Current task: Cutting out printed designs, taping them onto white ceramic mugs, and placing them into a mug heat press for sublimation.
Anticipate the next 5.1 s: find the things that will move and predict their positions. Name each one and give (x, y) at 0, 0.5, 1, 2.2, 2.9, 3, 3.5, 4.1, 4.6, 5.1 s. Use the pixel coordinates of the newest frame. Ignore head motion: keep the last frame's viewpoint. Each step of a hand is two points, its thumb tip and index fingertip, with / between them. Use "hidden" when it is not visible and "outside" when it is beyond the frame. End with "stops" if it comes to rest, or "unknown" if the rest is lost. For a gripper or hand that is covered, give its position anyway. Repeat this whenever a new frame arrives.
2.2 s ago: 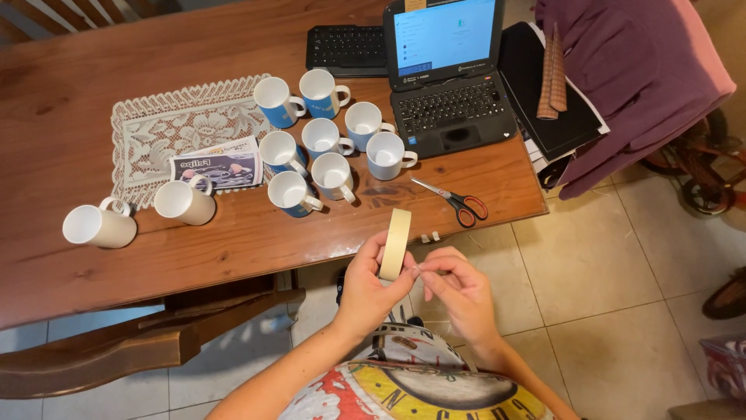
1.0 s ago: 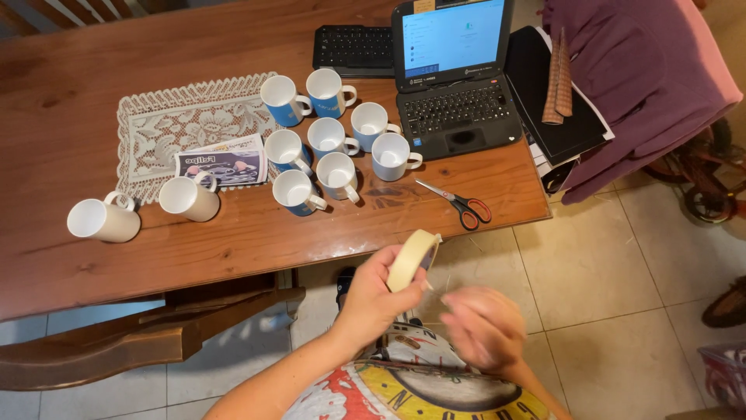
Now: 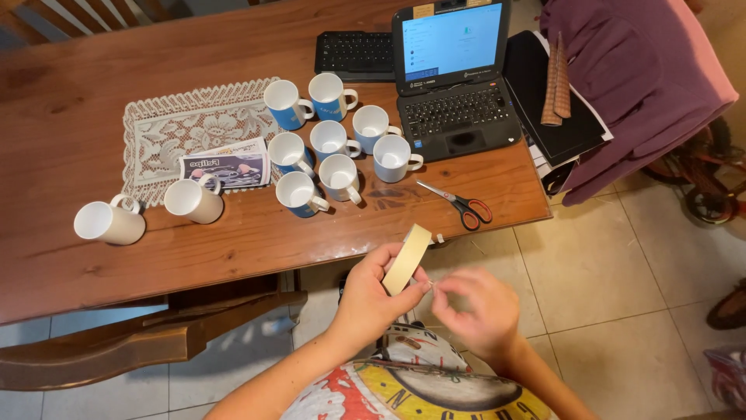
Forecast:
roll of masking tape: (406, 259) (407, 261) (421, 273) (427, 266) (416, 258) (417, 258) (418, 267) (410, 267) (377, 277) (384, 269)
small piece of masking tape: hidden hidden hidden hidden hidden hidden hidden (457, 301) (449, 238) (445, 237)
left hand: (426, 286)/(419, 261) (423, 286)/(419, 262) (436, 297)/(438, 268) (439, 302)/(454, 281) (430, 301)/(447, 281) (430, 303)/(448, 284) (422, 291)/(413, 307) (395, 278)/(420, 277) (367, 280)/(387, 277) (391, 294)/(403, 276)
right hand: (436, 287)/(439, 291) (426, 297)/(423, 282) (460, 282)/(458, 285) (506, 292)/(501, 289) (452, 290)/(453, 285) (456, 294)/(453, 290) (439, 297)/(433, 287) (458, 279)/(458, 292) (450, 238)/(451, 237) (459, 225)/(465, 223)

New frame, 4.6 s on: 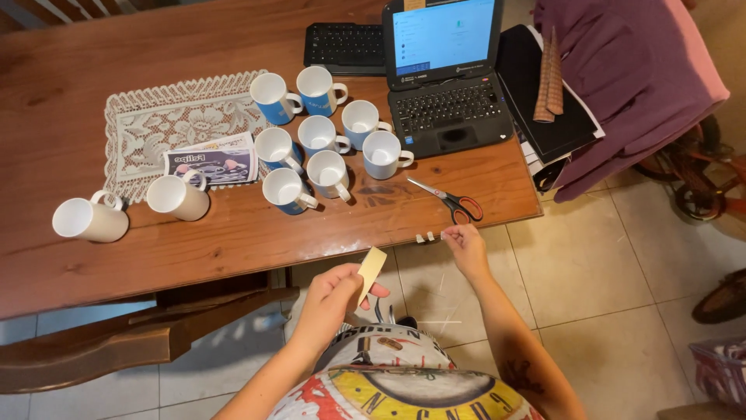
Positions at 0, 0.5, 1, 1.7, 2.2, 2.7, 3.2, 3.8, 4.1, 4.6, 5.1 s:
roll of masking tape: (369, 275) (376, 268) (379, 251) (375, 252) (379, 256) (387, 260) (395, 265) (359, 280) (362, 278) (366, 261) (362, 257)
small piece of masking tape: hidden hidden hidden hidden hidden hidden (371, 332) (450, 232) stops
left hand: (359, 279)/(380, 275) (383, 293)/(395, 275) (403, 294)/(409, 270) (404, 298)/(405, 263) (403, 302)/(407, 269) (398, 296)/(406, 291) (379, 278)/(397, 273) (348, 276)/(366, 282) (361, 296)/(373, 274) (385, 302)/(385, 287) (386, 303)/(391, 271)
right hand: (444, 234)/(445, 233) (453, 222)/(459, 219) (415, 281)/(417, 274) (417, 286)/(420, 282) (420, 287)/(419, 281) (414, 290)/(412, 276) (428, 280)/(418, 290) (455, 229)/(454, 229) (453, 228)/(464, 220) (420, 275)/(423, 269) (404, 291)/(402, 290)

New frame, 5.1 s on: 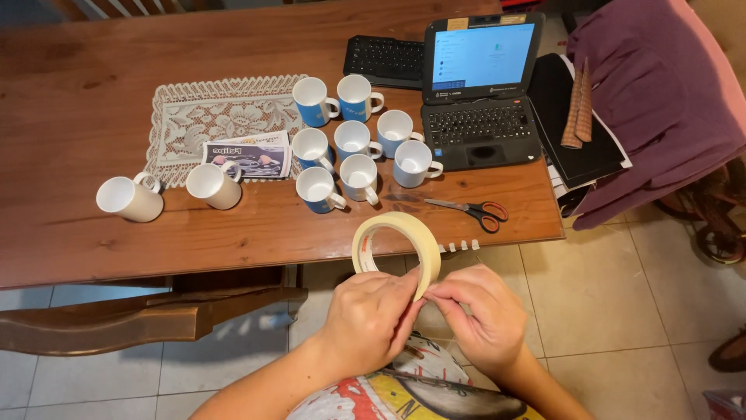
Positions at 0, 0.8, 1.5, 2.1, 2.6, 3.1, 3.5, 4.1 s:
roll of masking tape: (396, 253) (396, 256) (410, 261) (368, 278) (369, 285) (394, 262) (402, 248) (405, 249)
small piece of masking tape: hidden hidden (415, 288) (492, 241) (483, 243) (485, 242) stops
left hand: (417, 299)/(425, 269) (416, 303)/(423, 273) (406, 289)/(420, 297) (359, 272)/(379, 274) (361, 290)/(378, 276) (404, 297)/(408, 285) (420, 291)/(425, 268) (425, 297)/(433, 268)
right hand: (434, 291)/(433, 289) (435, 292)/(433, 291) (427, 291)/(418, 282) (494, 240)/(493, 239) (481, 242)/(487, 238) (470, 250)/(471, 249) (435, 283)/(437, 275) (444, 286)/(443, 285)

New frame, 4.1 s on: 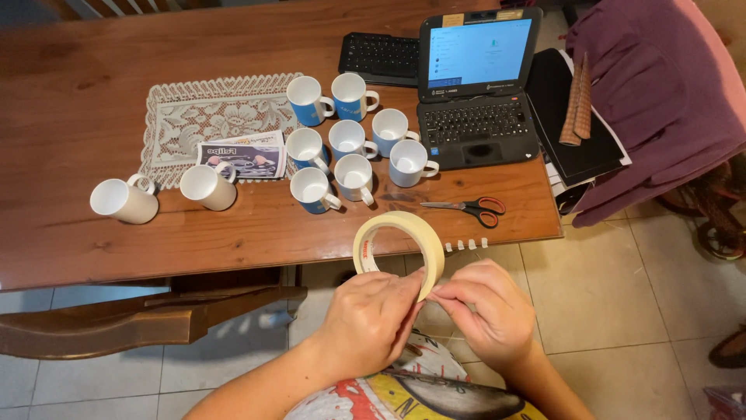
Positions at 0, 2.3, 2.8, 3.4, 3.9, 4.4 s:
left hand: (419, 303)/(426, 273) outside outside outside outside outside
right hand: (439, 291)/(437, 289) outside outside outside outside outside

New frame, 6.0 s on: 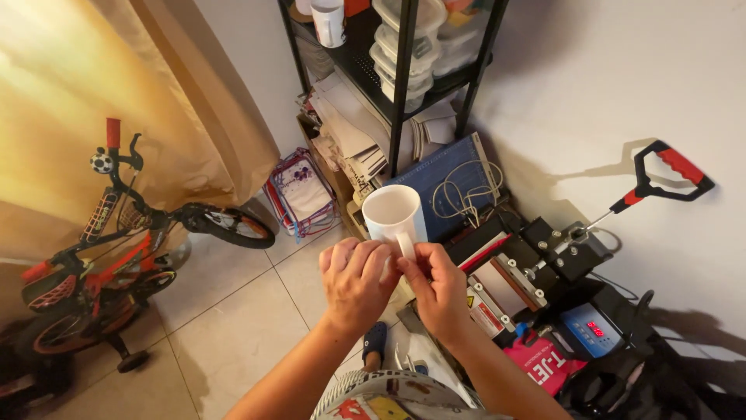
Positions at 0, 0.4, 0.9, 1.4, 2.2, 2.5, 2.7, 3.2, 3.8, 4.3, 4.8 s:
mug with orange fairy design: (394, 218) (392, 239) (402, 232) (402, 243) (419, 243) (465, 272) (498, 286) (511, 299) outside outside outside
fairy design transfer paper: (390, 232) (385, 250) (393, 241) (390, 251) (357, 246) (359, 243) (373, 252) (313, 215) (226, 219) (229, 207) (231, 196)
left hand: (394, 251)/(389, 252) (350, 236)/(353, 235) (398, 259)/(394, 262) (379, 261)/(380, 270) (313, 248)/(314, 258) (276, 229)/(277, 239) (284, 231)/(284, 239) (246, 210)/(243, 215) (194, 214)/(192, 220) unknown
right hand: (404, 258)/(408, 257) (408, 262)/(405, 268) (422, 263)/(416, 270) (419, 264)/(415, 277) (478, 230)/(460, 245) (468, 239)/(453, 239) (465, 240)/(455, 253) (460, 242)/(464, 270) (348, 12)/(348, 27) outside/(342, 1) outside/(361, 2)

